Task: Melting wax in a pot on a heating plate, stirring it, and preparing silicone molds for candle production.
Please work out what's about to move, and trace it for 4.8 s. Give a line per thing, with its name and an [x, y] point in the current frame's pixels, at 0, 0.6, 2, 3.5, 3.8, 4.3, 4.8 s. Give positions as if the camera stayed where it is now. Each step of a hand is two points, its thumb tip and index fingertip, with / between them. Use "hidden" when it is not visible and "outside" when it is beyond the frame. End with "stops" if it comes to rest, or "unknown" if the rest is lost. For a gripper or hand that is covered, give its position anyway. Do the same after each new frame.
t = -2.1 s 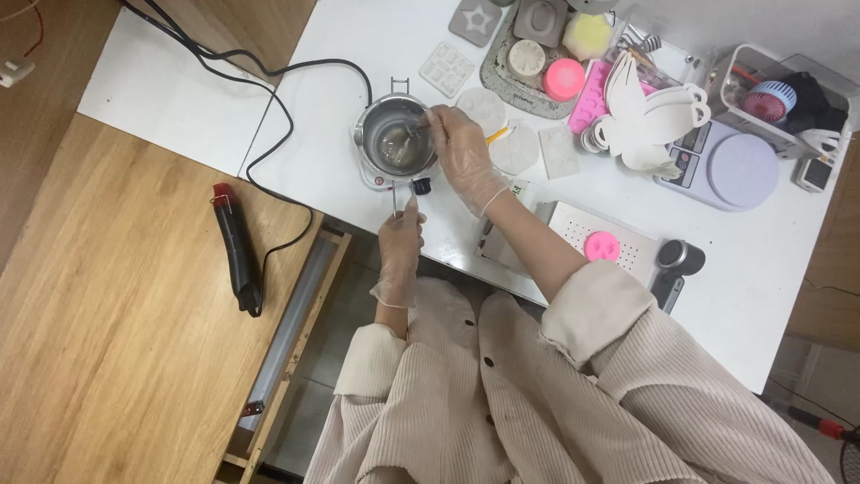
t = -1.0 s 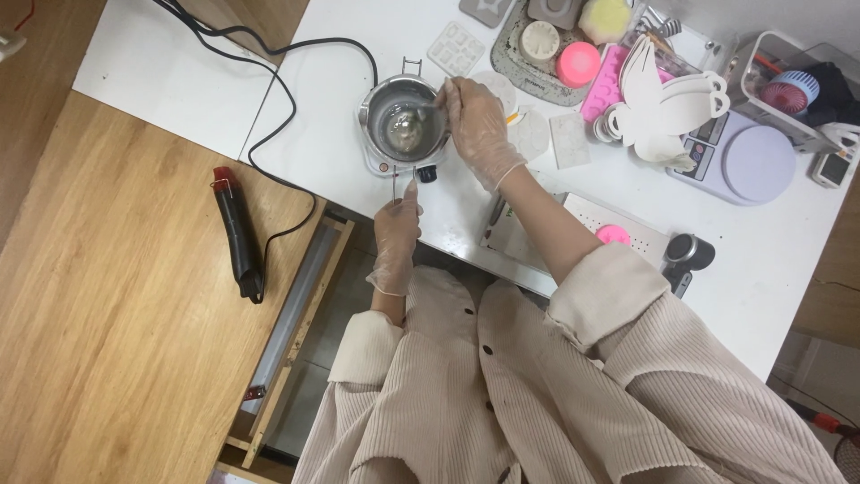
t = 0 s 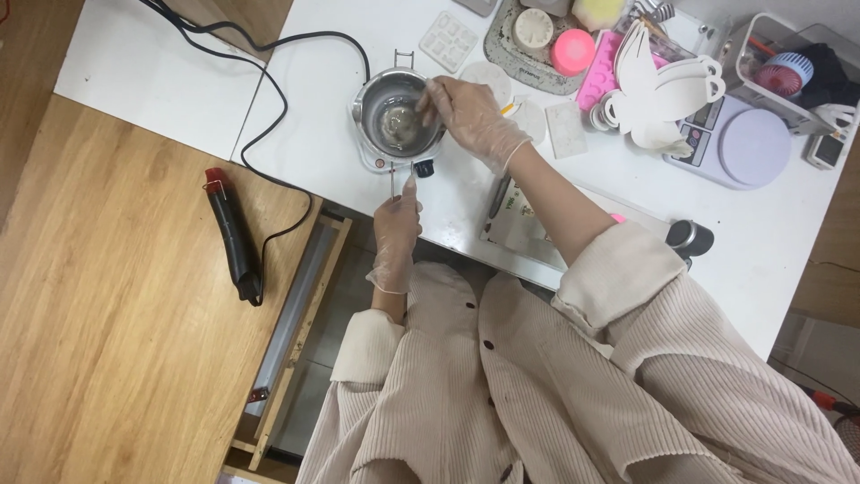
steel melting pot: [400, 116] [407, 112] [446, 123] [547, 152] [546, 152] [547, 153] [552, 155]
long gold spoon: [425, 104] [435, 104] [513, 106] [613, 157] [610, 157] [612, 159] [611, 164]
left hand: [412, 177]/[419, 206] [415, 178]/[420, 208] [437, 188]/[427, 219] [520, 215]/[494, 241] stops
right hand: [433, 73]/[426, 102] [440, 67]/[437, 96] [546, 79]/[519, 102] [666, 144]/[623, 157] [661, 143]/[621, 155] [659, 145]/[618, 158] [660, 152]/[622, 164]

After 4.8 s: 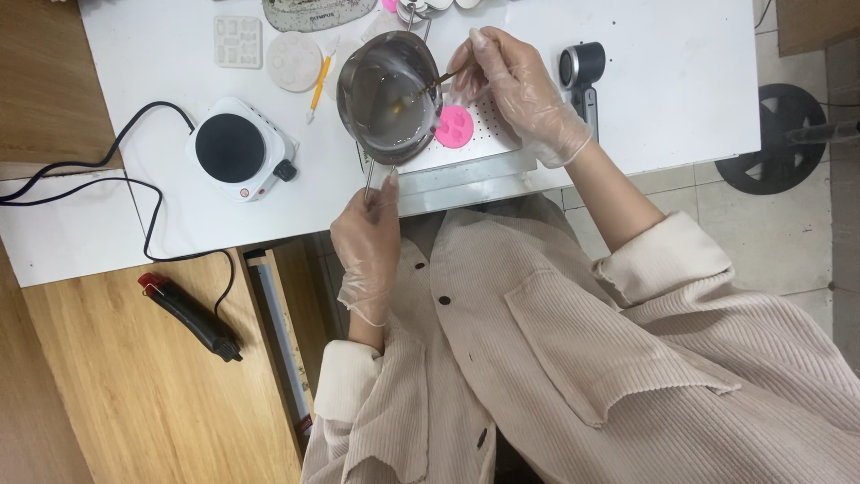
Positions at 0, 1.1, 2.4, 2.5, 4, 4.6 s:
long gold spoon: [441, 79] [450, 79] [445, 78] [445, 77] [450, 106] [431, 132]
left hand: [394, 180]/[389, 214] [399, 178]/[391, 209] [392, 181]/[386, 207] [393, 181]/[385, 207] [411, 178]/[408, 210] [399, 174]/[410, 212]
right hand: [478, 36]/[457, 68] [488, 40]/[466, 68] [481, 39]/[461, 70] [481, 39]/[461, 70] [488, 65]/[473, 90] [462, 168]/[453, 154]

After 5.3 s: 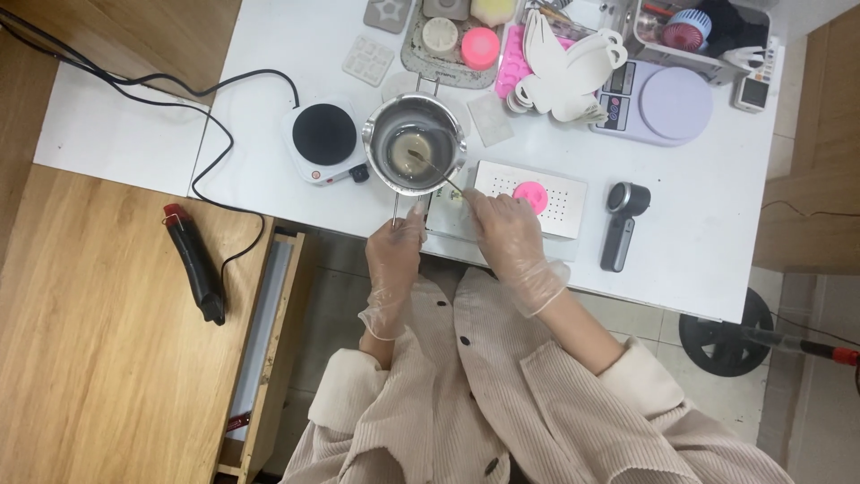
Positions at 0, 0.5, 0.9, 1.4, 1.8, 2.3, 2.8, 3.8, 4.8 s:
steel melting pot: [415, 144] [377, 145] [342, 136] [330, 131] [332, 134] [332, 135] [330, 136] [323, 132] [321, 137]
long gold spoon: [446, 180] [406, 173] [381, 162] [371, 157] [383, 166] [379, 155] [356, 158] [362, 163] [377, 162]
left hand: [419, 210]/[423, 239] [389, 199]/[398, 227] [363, 178]/[374, 204] [355, 172]/[368, 193] [355, 172]/[368, 193] [354, 172]/[367, 193] [352, 172]/[364, 194] stops
right hand: [476, 210]/[468, 188] [435, 200]/[421, 168] [394, 173]/[398, 173] [388, 171]/[385, 181] [396, 179]/[393, 190] [392, 169]/[385, 179] [378, 173]/[368, 154] [378, 174]/[377, 181] [391, 178]/[390, 185]

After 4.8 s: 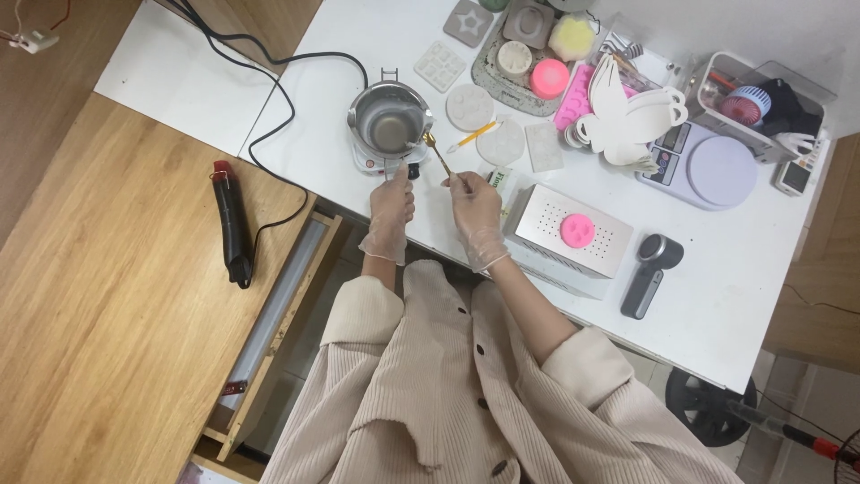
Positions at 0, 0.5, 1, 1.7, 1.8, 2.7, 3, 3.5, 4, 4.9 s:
steel melting pot: [390, 121] [394, 126] [410, 123] [543, 190] [547, 195] [550, 199] [545, 195] [545, 189] [530, 185] [516, 182]
long gold spoon: [442, 160] [436, 154] [491, 145] [593, 215] [599, 219] [609, 200] [608, 206] [591, 185] [598, 198] [601, 224]
left hand: [404, 164]/[409, 186] [407, 167]/[411, 191] [410, 179]/[408, 206] [514, 248]/[498, 274] [518, 251]/[499, 281] [520, 256]/[499, 279] [514, 254]/[491, 277] [516, 250]/[498, 279] [503, 246]/[480, 273] [490, 240]/[469, 267]
right hand: [452, 179]/[447, 185] [444, 169]/[448, 168] [516, 153]/[512, 144] [610, 235]/[612, 229] [618, 240]/[618, 234] [639, 224]/[624, 212] [656, 223]/[635, 226] [618, 183]/[595, 169] [650, 196]/[613, 202] [653, 225]/[622, 230]

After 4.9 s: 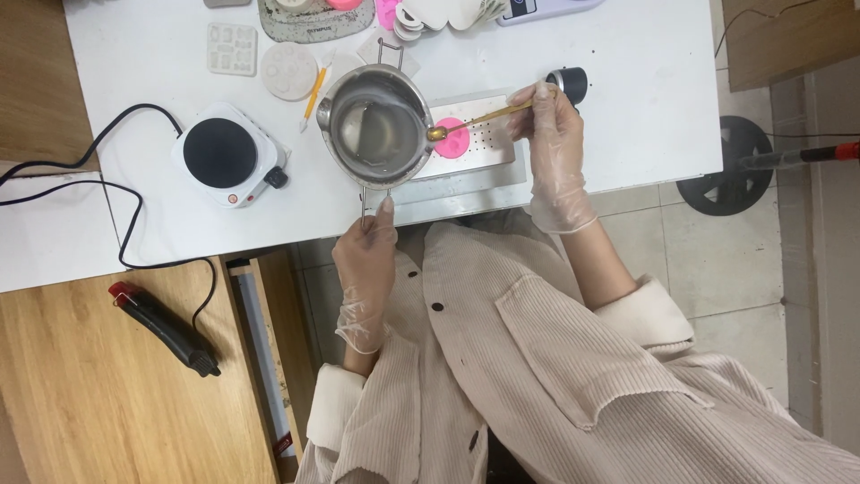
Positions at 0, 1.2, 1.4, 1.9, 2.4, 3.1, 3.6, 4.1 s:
long gold spoon: [490, 116] [494, 114] [485, 122] [474, 108] [441, 119] [503, 114] [493, 125] [505, 113]
right hand: [543, 85]/[517, 108] [535, 96]/[512, 112] [517, 109]/[503, 119] [532, 85]/[506, 99] [489, 84]/[467, 105] [556, 93]/[529, 107] [527, 115]/[515, 126] [550, 102]/[529, 114]

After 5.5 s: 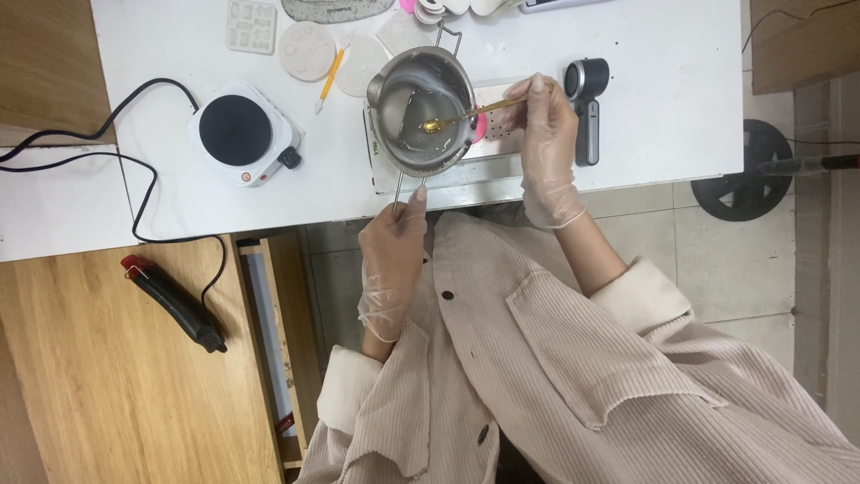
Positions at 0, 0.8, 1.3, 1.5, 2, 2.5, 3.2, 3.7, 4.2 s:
steel melting pot: [425, 112] [397, 111] [399, 111] [401, 109] [412, 112] [416, 114] [410, 114] [409, 113] [419, 113]
long gold spoon: [477, 112] [522, 117] [517, 121] [517, 122] [493, 106] [479, 116] [524, 124] [516, 131] [472, 119]
left hand: [423, 194]/[420, 224] [401, 188]/[403, 224] [403, 189]/[405, 224] [405, 189]/[405, 222] [411, 192]/[411, 226] stops
right hand: [537, 79]/[512, 99] [580, 96]/[553, 112] [558, 113]/[541, 125] [555, 114]/[537, 125] [551, 85]/[524, 101] [538, 84]/[510, 107] [570, 115]/[548, 125] [548, 132]/[537, 143] [518, 96]/[495, 111]

